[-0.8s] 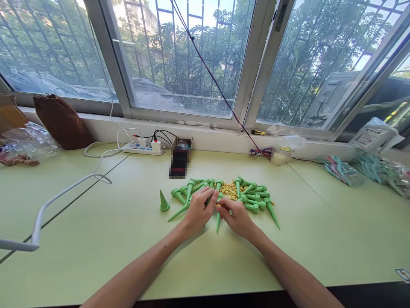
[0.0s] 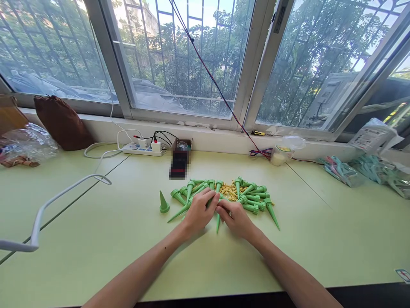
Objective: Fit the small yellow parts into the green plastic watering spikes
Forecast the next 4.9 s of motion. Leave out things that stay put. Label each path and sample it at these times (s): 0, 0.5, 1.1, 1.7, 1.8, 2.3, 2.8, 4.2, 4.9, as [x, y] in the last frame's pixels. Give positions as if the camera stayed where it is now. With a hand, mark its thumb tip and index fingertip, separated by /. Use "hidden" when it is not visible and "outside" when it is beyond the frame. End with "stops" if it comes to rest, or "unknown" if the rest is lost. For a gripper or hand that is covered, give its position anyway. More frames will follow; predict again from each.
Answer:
green plastic watering spike: [210, 202] [210, 202] [210, 202] [210, 203] [210, 203] [210, 203] [205, 190] [150, 206] [153, 205]
left hand: [218, 194]/[213, 207] [219, 195]/[213, 208] [219, 195]/[213, 208] [218, 196]/[213, 208] [218, 196]/[213, 207] [219, 196]/[214, 208] [211, 186]/[213, 181] [162, 201]/[151, 203] [163, 206]/[153, 201]
right hand: [216, 208]/[221, 217] [216, 209]/[223, 219] [216, 210]/[222, 217] [217, 209]/[223, 218] [216, 210]/[220, 216] [216, 210]/[220, 216] [225, 194]/[224, 207] [222, 194]/[224, 207] [221, 194]/[224, 207]

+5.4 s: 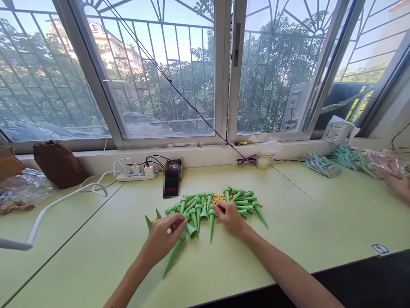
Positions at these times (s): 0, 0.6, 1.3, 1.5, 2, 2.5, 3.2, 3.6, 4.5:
green plastic watering spike: [211, 222] [211, 222] [209, 222] [207, 218] [198, 215] [189, 207] [191, 208] stops
left hand: [186, 221]/[185, 225] [207, 216]/[208, 220] [210, 217]/[211, 222] [206, 213]/[208, 217] [211, 216]/[213, 216] [204, 203]/[197, 212] stops
right hand: [213, 206]/[219, 215] [214, 213]/[211, 211] [216, 210]/[213, 210] [215, 208]/[214, 208] [211, 209]/[216, 210] [214, 205]/[218, 212] [219, 209]/[219, 212] [220, 216]/[219, 218] [214, 209]/[216, 212]

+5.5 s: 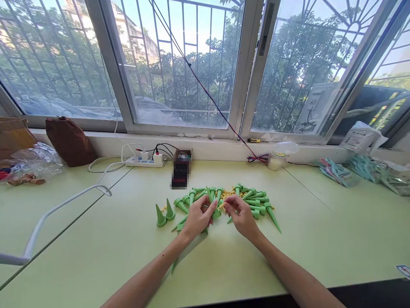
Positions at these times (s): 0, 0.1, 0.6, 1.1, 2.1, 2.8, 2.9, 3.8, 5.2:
left hand: [218, 201]/[209, 209] [219, 201]/[209, 209] [222, 204]/[211, 212] [220, 202]/[209, 210] [217, 204]/[209, 209] [218, 206]/[211, 213] [218, 207]/[211, 214] [219, 208]/[219, 210] [218, 201]/[212, 217]
right hand: [225, 203]/[225, 205] [225, 203]/[225, 205] [225, 204]/[225, 206] [224, 205]/[224, 206] [219, 209]/[218, 208] [220, 209]/[222, 219] [220, 209]/[223, 220] [222, 205]/[224, 209] [224, 203]/[224, 205]

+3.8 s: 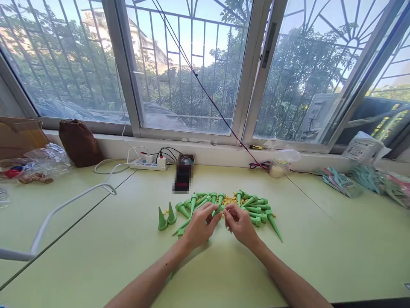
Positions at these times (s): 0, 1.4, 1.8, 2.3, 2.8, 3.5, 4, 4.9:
green plastic watering spike: [217, 212] [219, 213] [221, 218] [224, 206] [222, 208] [221, 211] [222, 210] [224, 215]
left hand: [220, 213]/[220, 216] [220, 207]/[214, 222] [224, 215]/[219, 218] [221, 211]/[219, 211] [219, 204]/[220, 222] [221, 210]/[221, 209] [222, 212]/[224, 207] [227, 216]/[223, 212]
right hand: [224, 210]/[225, 215] [226, 209]/[226, 211] [228, 207]/[229, 210] [231, 204]/[231, 207] [230, 208]/[229, 210] stops

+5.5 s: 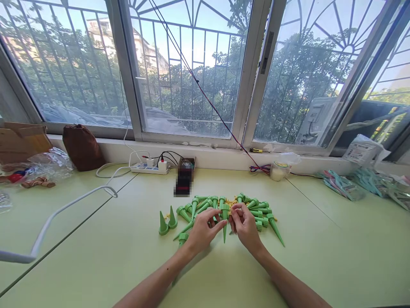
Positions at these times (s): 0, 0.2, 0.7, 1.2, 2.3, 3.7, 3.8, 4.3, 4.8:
green plastic watering spike: [225, 220] [224, 218] [224, 214] [225, 211] [224, 216] [226, 211] [225, 211] [225, 212] [226, 218]
left hand: [228, 220]/[225, 217] [226, 220]/[225, 215] [224, 219]/[224, 214] [224, 218]/[224, 213] [222, 213]/[222, 225] [226, 217]/[224, 213] [226, 218]/[225, 212] [224, 220]/[227, 211] [223, 219]/[227, 216]

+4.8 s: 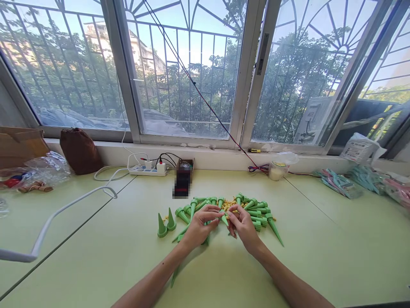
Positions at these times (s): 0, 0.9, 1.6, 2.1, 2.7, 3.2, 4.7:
left hand: [222, 220]/[225, 217] [223, 217]/[215, 228] [224, 223]/[220, 226] [222, 222]/[221, 226] [221, 215]/[218, 218] [220, 215]/[212, 227] [222, 220]/[222, 221]
right hand: [227, 210]/[229, 214] [225, 214]/[227, 218] [228, 210]/[230, 214] [227, 212]/[229, 214] [228, 209]/[230, 212] [224, 217]/[224, 222] [224, 213]/[227, 217]

